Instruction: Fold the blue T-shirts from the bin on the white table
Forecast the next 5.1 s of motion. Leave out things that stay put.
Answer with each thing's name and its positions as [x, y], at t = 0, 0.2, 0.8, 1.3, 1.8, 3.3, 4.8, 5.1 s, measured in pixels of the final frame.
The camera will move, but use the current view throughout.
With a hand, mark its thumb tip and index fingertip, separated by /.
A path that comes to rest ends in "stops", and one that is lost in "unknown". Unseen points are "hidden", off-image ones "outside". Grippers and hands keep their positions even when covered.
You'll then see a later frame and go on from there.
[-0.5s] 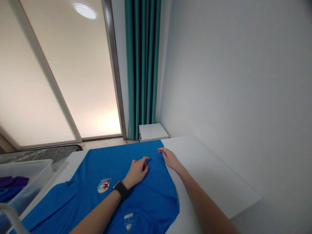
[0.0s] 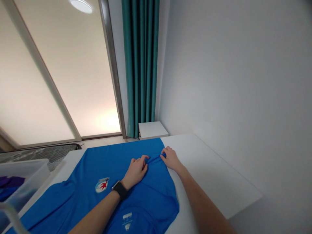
left hand: [147, 164]/[150, 160] [147, 164]/[150, 160] [154, 154]/[154, 154] [153, 154]/[155, 152] [152, 174]/[158, 164] [139, 178]/[142, 179] [142, 177]/[142, 179] [142, 170]/[145, 169]
right hand: [161, 155]/[161, 155] [161, 155]/[158, 153] [160, 155]/[158, 155] [162, 155]/[161, 153] [164, 153]/[163, 150] [183, 206]/[175, 202] [151, 177]/[152, 162] [151, 177]/[153, 162]

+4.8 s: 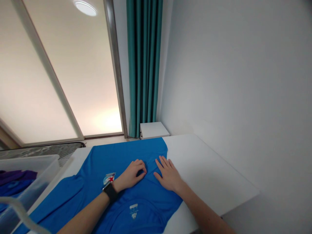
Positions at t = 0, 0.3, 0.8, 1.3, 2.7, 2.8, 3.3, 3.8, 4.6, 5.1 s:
left hand: [145, 173]/[146, 175] [145, 166]/[148, 166] [157, 151]/[155, 152] [155, 155]/[157, 150] [148, 168]/[150, 161] [148, 168]/[150, 161] [161, 166]/[163, 157] [158, 164]/[159, 155] [147, 172]/[151, 160] [147, 173]/[151, 161]

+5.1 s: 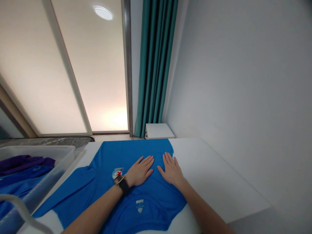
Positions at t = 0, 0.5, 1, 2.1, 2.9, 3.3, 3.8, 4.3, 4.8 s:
blue T-shirt with chest logos: [138, 177] [137, 178] [133, 181] [131, 183] [130, 181] [136, 179] [134, 181] [137, 179] [137, 180]
left hand: [153, 171]/[156, 161] [150, 172]/[152, 161] [120, 181]/[125, 168] [45, 174]/[54, 169] [48, 172]/[57, 169] [71, 179]/[82, 169] [77, 173]/[87, 166] [87, 164]/[96, 158] [84, 172]/[96, 166]

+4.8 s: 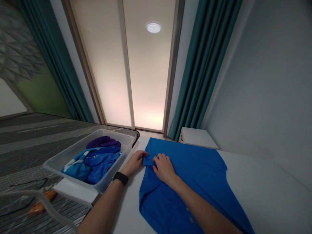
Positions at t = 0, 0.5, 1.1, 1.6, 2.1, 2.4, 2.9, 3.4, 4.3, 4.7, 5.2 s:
left hand: [141, 158]/[148, 156] [144, 154]/[146, 157] [148, 153]/[149, 152] [146, 165]/[147, 166] [142, 197]/[144, 195] [136, 200]/[136, 204] [141, 185]/[147, 175] [147, 189]/[151, 172] [153, 162]/[154, 153] [156, 168]/[155, 157] [156, 171]/[156, 160]
right hand: [154, 164]/[154, 162] [157, 155]/[159, 152] [165, 160]/[163, 155] [165, 161]/[163, 157] [156, 184]/[155, 169] [156, 188]/[155, 171] [160, 190]/[158, 174] [165, 181]/[162, 171] [183, 177]/[184, 166] [185, 198]/[186, 177] [189, 202]/[189, 180]

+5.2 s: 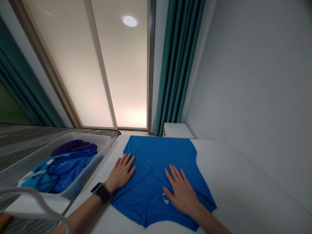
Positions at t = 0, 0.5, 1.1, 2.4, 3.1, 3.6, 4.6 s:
left hand: [135, 167]/[135, 157] [126, 156]/[129, 151] [125, 154]/[128, 152] [125, 154]/[126, 155] [131, 172]/[131, 160] [130, 183]/[133, 166] [124, 191]/[131, 172]
right hand: [163, 188]/[165, 170] [169, 173]/[168, 161] [137, 152]/[137, 151] [142, 165]/[140, 155] [147, 166]/[143, 159] [148, 166]/[143, 162] [157, 163]/[157, 166]

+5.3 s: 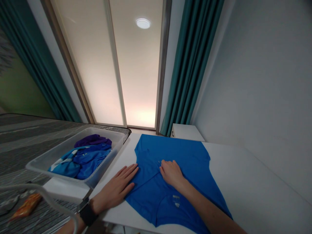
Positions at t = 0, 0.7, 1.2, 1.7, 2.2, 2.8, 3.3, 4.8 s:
left hand: [134, 185]/[140, 168] [132, 185]/[139, 169] [131, 186]/[138, 171] [129, 190]/[138, 175] [129, 184]/[137, 171] [133, 187]/[139, 170] [137, 167]/[140, 155] [137, 166]/[139, 154]
right hand: [161, 167]/[162, 168] [162, 166]/[162, 167] [148, 168]/[144, 161] unknown

